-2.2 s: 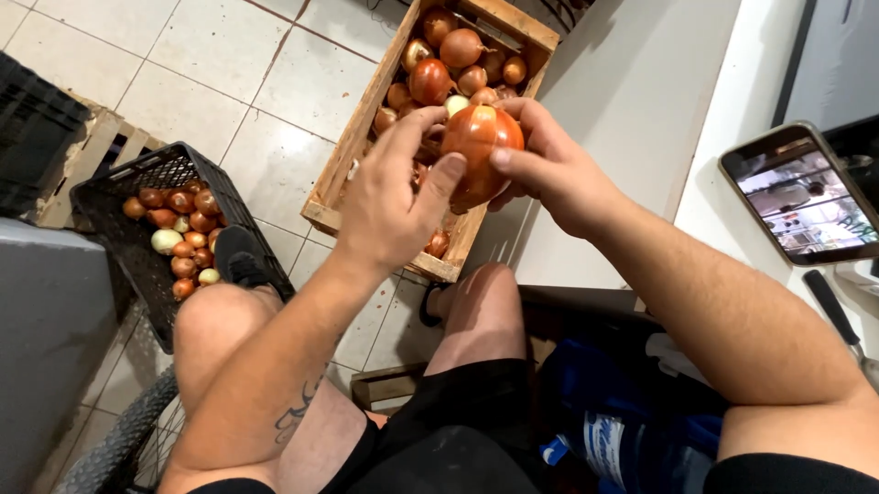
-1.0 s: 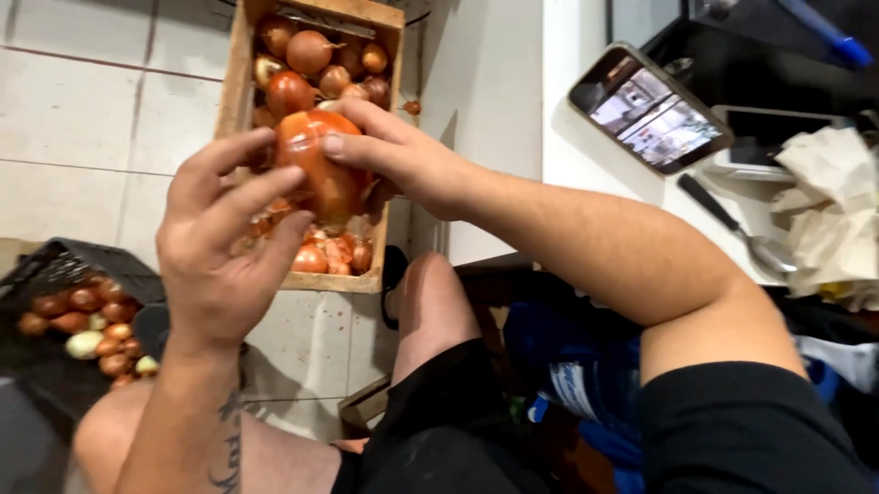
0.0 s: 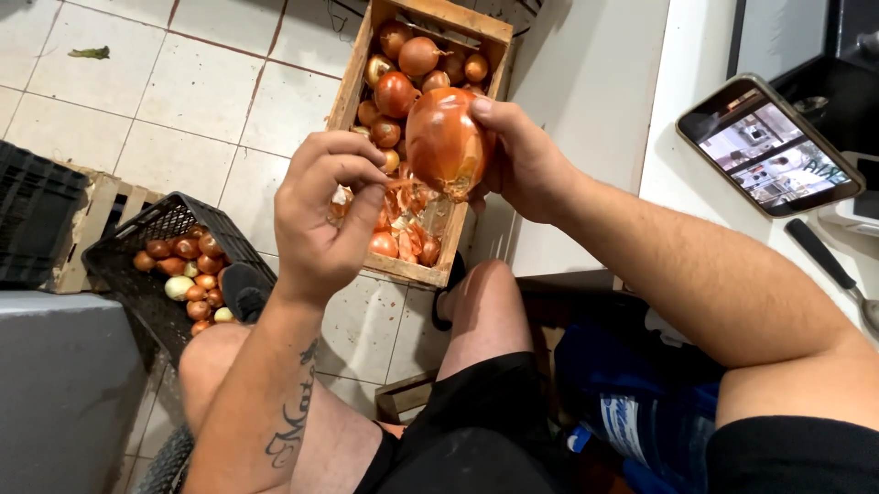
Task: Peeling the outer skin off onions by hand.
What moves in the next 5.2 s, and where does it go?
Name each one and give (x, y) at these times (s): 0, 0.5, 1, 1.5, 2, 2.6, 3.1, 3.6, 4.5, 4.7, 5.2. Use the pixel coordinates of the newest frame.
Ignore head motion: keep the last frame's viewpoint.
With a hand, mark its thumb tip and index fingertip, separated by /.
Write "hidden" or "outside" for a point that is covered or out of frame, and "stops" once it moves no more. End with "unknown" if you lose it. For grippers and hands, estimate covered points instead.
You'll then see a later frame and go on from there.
large brown onion: (449, 140) (446, 142) (440, 147) (437, 149) (443, 135) (444, 132) (445, 138) (445, 150) (442, 173) (437, 182) (431, 207)
left hand: (377, 180)/(381, 184) (396, 166)/(393, 157) (404, 186)/(396, 199) (397, 189)/(392, 199) (396, 183)/(396, 167) (388, 171)/(391, 179) (378, 171)/(379, 179) (419, 180)/(405, 157) (399, 167)/(397, 163) (373, 147)/(377, 147) (359, 146)/(369, 136)
right hand: (474, 103)/(426, 128) (464, 117)/(436, 113) (457, 128)/(440, 118) (454, 131)/(438, 122) (471, 135)/(446, 94) (470, 154)/(458, 86) (481, 154)/(448, 90) (471, 155)/(435, 105) (472, 171)/(427, 128) (472, 177)/(425, 135) (464, 205)/(409, 166)

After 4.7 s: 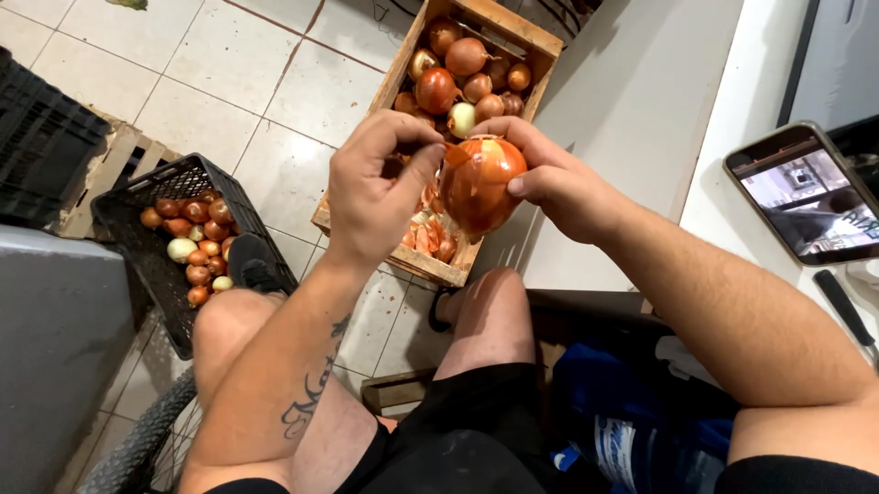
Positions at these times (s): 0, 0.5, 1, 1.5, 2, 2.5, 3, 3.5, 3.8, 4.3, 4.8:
large brown onion: (482, 184) (476, 207) (486, 181) (491, 183) (489, 186) (486, 180) (493, 170) (493, 165) (494, 166) (491, 170) (487, 169)
left hand: (437, 139)/(441, 140) (411, 136)/(422, 128) (451, 143)/(451, 95) (461, 176)/(466, 144) (464, 172)/(463, 170) (412, 136)/(429, 122) (452, 170)/(452, 158) (460, 172)/(453, 175) (469, 174)/(464, 158) (440, 180)/(442, 179) (435, 170)/(436, 173)
right hand: (520, 184)/(476, 136) (512, 210)/(458, 163) (514, 170)/(476, 142) (510, 173)/(474, 146) (510, 174)/(475, 148) (531, 175)/(475, 128) (520, 173)/(486, 116) (517, 180)/(491, 112) (515, 184)/(491, 108) (500, 204)/(485, 127) (501, 204)/(478, 120)

